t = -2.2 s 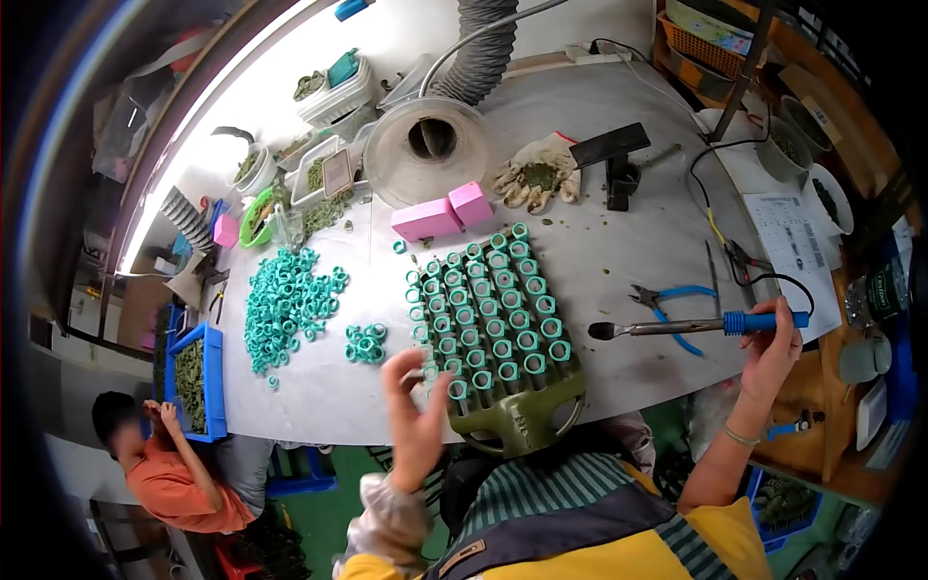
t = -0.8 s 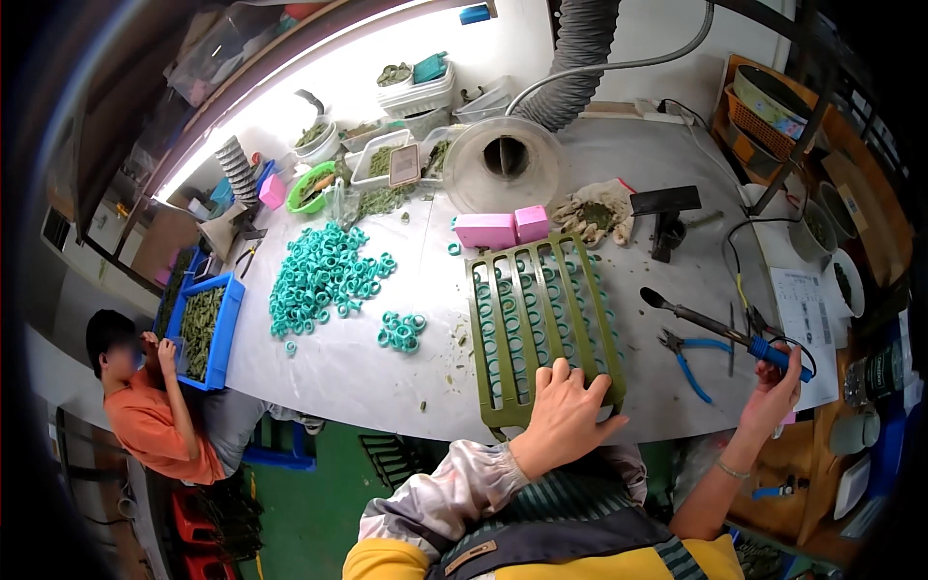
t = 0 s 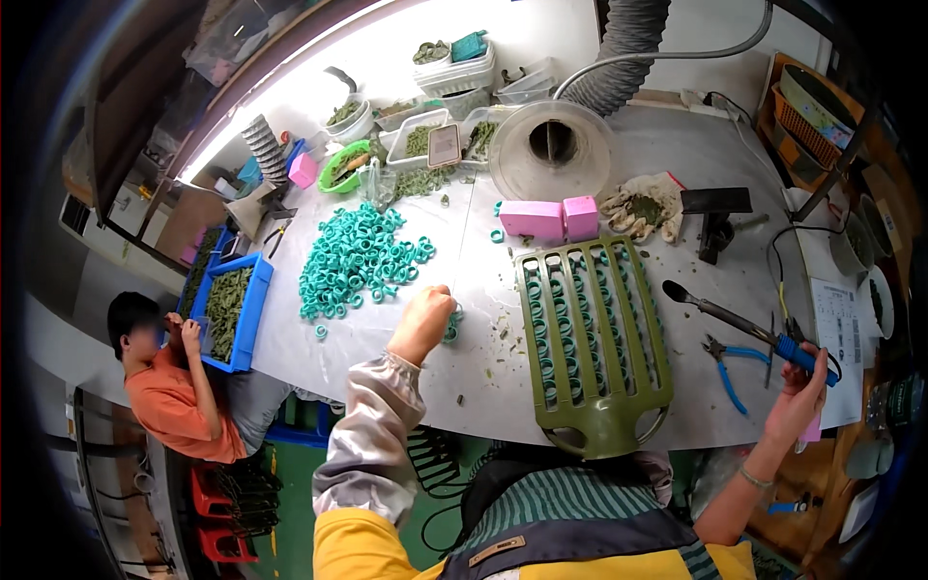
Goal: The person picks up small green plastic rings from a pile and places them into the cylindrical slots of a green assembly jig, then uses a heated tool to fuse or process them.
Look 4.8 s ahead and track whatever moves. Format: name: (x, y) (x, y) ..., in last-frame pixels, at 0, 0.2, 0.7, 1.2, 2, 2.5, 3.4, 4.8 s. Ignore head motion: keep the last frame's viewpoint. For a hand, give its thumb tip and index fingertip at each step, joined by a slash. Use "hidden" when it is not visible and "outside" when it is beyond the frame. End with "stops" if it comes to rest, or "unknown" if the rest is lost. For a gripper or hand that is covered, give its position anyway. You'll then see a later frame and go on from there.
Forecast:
blue-handled soldering iron: (760, 333) (745, 329) (680, 310) (612, 298) (622, 308) (624, 311) (632, 292) (655, 293)
teal plastic ring: hidden hidden (442, 301) (509, 263) (517, 262) stops
left hand: (446, 311)/(449, 314) (445, 312)/(449, 313) (441, 313)/(444, 307) (511, 273)/(512, 255) (404, 255)/(395, 250) (422, 246)/(414, 258) (542, 267)/(546, 248) (564, 261)/(567, 245)
right hand: (824, 357)/(809, 347) (816, 348)/(799, 340) (759, 311)/(737, 313) (673, 298)/(656, 302) (694, 300)/(674, 310) (697, 303)/(677, 312) (695, 295)/(674, 301) (716, 298)/(696, 302)

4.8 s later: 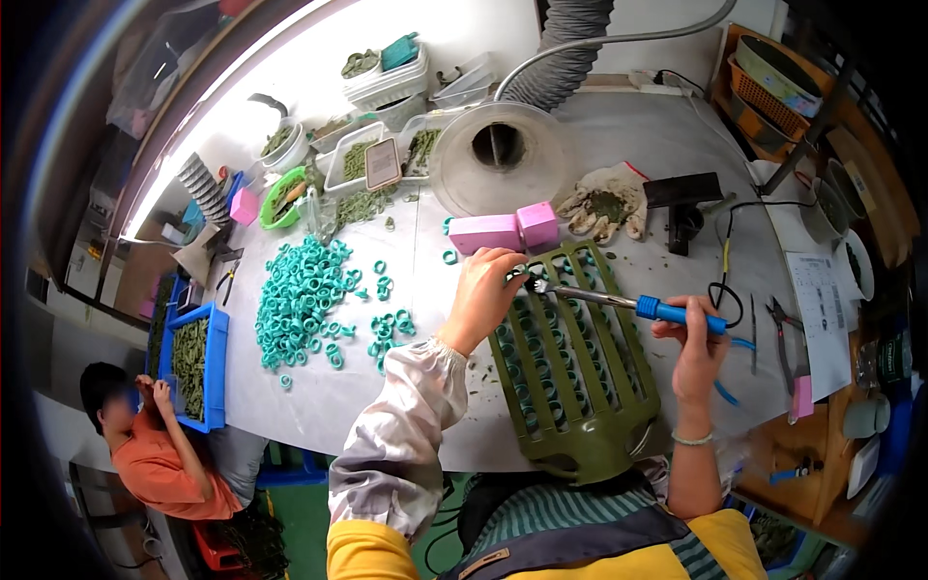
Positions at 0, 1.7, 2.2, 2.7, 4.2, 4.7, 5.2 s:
blue-handled soldering iron: (629, 303) (648, 298) (655, 315) (663, 313) (679, 311) (702, 302) (688, 287)
teal plastic ring: hidden hidden hidden (403, 262) (572, 250) stops
teal plastic ring: hidden hidden hidden hidden (365, 296) (556, 250) (598, 247)
left hand: (524, 277)/(525, 259) (547, 268)/(550, 249) (375, 262)/(385, 244) (409, 267)/(405, 258) (359, 295)/(366, 286) (556, 266)/(560, 245) (591, 254)/(600, 236)
right hand: (695, 301)/(674, 307) (710, 301)/(690, 304) (728, 306)/(706, 316) (738, 309)/(715, 315) (750, 308)/(729, 312) (767, 309)/(747, 309) (743, 295)/(723, 297)

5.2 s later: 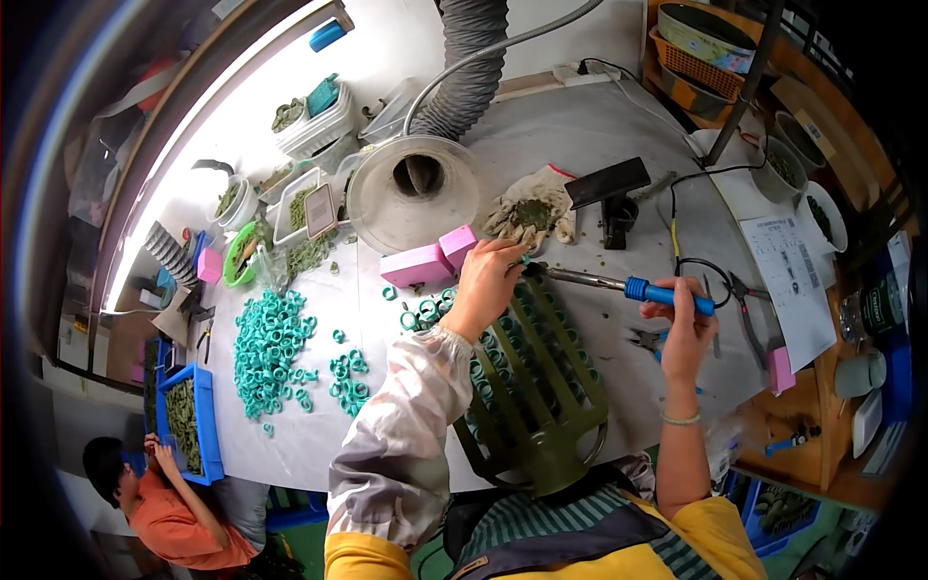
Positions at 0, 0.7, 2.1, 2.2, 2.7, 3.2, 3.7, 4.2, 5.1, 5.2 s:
blue-handled soldering iron: (621, 286) (618, 314) (525, 353) (527, 354) (533, 354) (535, 355) (524, 352) (537, 366) (537, 371) (531, 371)
teal plastic ring: (339, 336) (337, 331) (411, 342) stops
teal plastic ring: hidden hidden hidden hidden (329, 375) (393, 372) (426, 358) stops
left hand: (520, 267)/(526, 247) (347, 333)/(338, 331) (351, 346)/(348, 332) (315, 371)/(317, 356) (327, 376)/(332, 368) (401, 382)/(399, 360) (426, 369)/(425, 348) (378, 348)/(371, 348) (433, 394)/(435, 372) (434, 391)/(435, 372)
right hand: (683, 283)/(663, 289) (700, 297)/(677, 306) (599, 318)/(578, 338) (601, 320)/(580, 340) (611, 323)/(589, 340) (610, 324)/(589, 341) (590, 329)/(568, 339) (610, 331)/(590, 348) (605, 344)/(585, 357) (597, 346)/(580, 359)

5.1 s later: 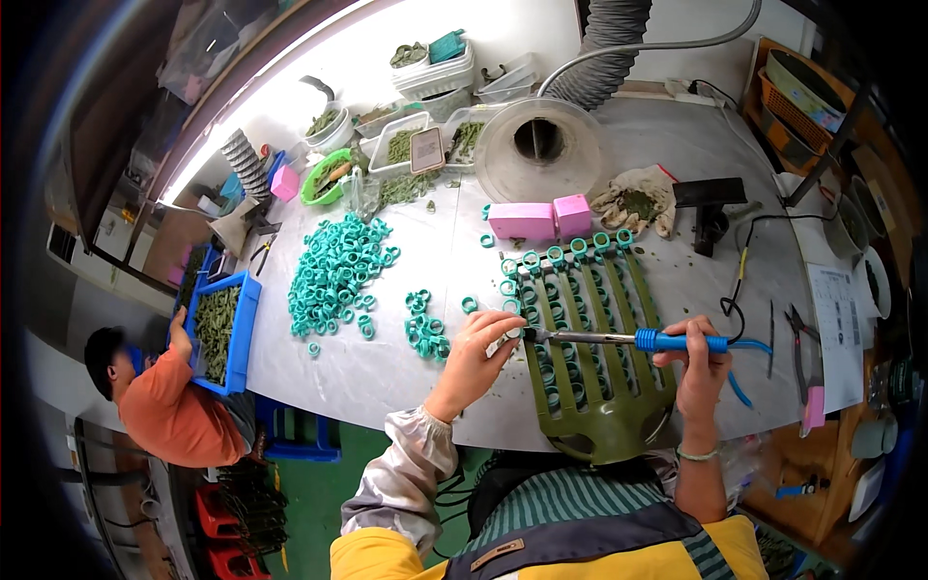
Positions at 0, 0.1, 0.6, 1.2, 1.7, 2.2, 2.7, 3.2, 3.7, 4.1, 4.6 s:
blue-handled soldering iron: (626, 339) (621, 338) (635, 352) (642, 354) (642, 359) (650, 367) (651, 374) (645, 380) (654, 385) (661, 387) (662, 391)
teal plastic ring: (470, 304) (470, 304) (470, 304) (470, 304) (470, 304) (469, 304) (500, 378) (528, 375) stops
teal plastic ring: hidden hidden hidden hidden hidden hidden hidden hidden (428, 348) (488, 388) (491, 397)
left hand: (515, 344)/(524, 322) (516, 342)/(525, 322) (404, 313)/(396, 316) (511, 368)/(518, 346) (522, 362)/(532, 345) (478, 309)/(466, 301) (502, 388)/(511, 367) (527, 387)/(533, 367) (438, 347)/(428, 342) (486, 393)/(494, 380) (483, 398)/(492, 385)
right hand: (693, 327)/(671, 337) (686, 327)/(666, 338) (710, 329)/(686, 345) (715, 336)/(692, 350) (711, 338)/(691, 350) (722, 340)/(697, 357) (726, 349)/(701, 364) (716, 354)/(693, 368) (728, 354)/(704, 370) (736, 355)/(713, 372) (738, 361)/(715, 377)

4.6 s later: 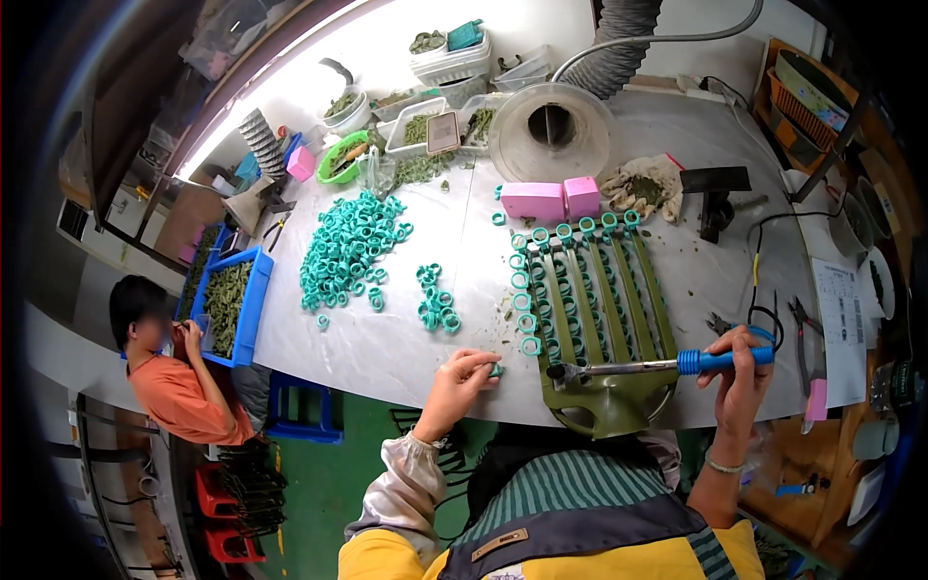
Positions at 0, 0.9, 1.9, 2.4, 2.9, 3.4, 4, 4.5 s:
blue-handled soldering iron: (666, 365) (666, 370) (676, 313) (637, 273) (661, 294) (658, 297) (665, 299) (666, 301)
teal plastic ring: (496, 371) (539, 370) stops
teal plastic ring: hidden hidden (461, 301) (543, 260) stops
left hand: (488, 372)/(498, 360) (534, 383)/(547, 362) (469, 313)/(468, 297) (541, 267)/(548, 249) (453, 251)/(454, 246) (417, 268)/(422, 264) (458, 267)/(455, 255) (453, 283)/(454, 273)
right hand: (741, 338)/(718, 354) (739, 336)/(715, 357) (752, 299)/(730, 309) (703, 266)/(682, 274) (732, 281)/(713, 290) (732, 283)/(710, 292) (740, 285)/(717, 295) (741, 290)/(720, 298)

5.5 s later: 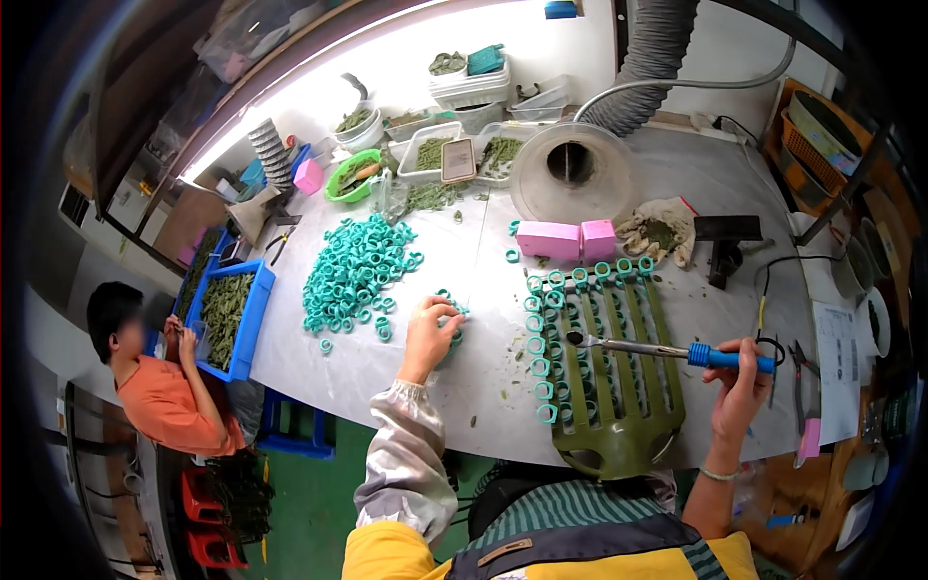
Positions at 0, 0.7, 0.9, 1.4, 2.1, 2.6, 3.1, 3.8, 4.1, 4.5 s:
blue-handled soldering iron: (677, 352) (655, 340) (665, 349) (672, 357) (677, 359) (664, 361) (679, 373) (678, 376) (665, 373) (687, 386)
teal plastic ring: (450, 315) (564, 321) stops
teal plastic ring: hidden hidden hidden hidden (522, 340) (566, 342) stops
teal plastic ring: hidden hidden hidden hidden hidden hidden (420, 337) (556, 364) stops
left hand: (458, 318)/(453, 312) (556, 330)/(567, 312) (556, 331)/(569, 314) (448, 332)/(457, 325) (526, 348)/(533, 330) (559, 352)/(569, 333) (428, 342)/(423, 337) (555, 373)/(568, 353) (562, 373)/(574, 355) (449, 317)/(443, 325)
right hand: (750, 344)/(730, 351) (718, 335)/(697, 343) (729, 340)/(708, 349) (743, 346)/(721, 356) (746, 349)/(725, 358) (727, 352)/(707, 362) (750, 356)/(728, 367) (742, 361)/(722, 373) (729, 360)/(709, 371) (756, 364)/(735, 378)

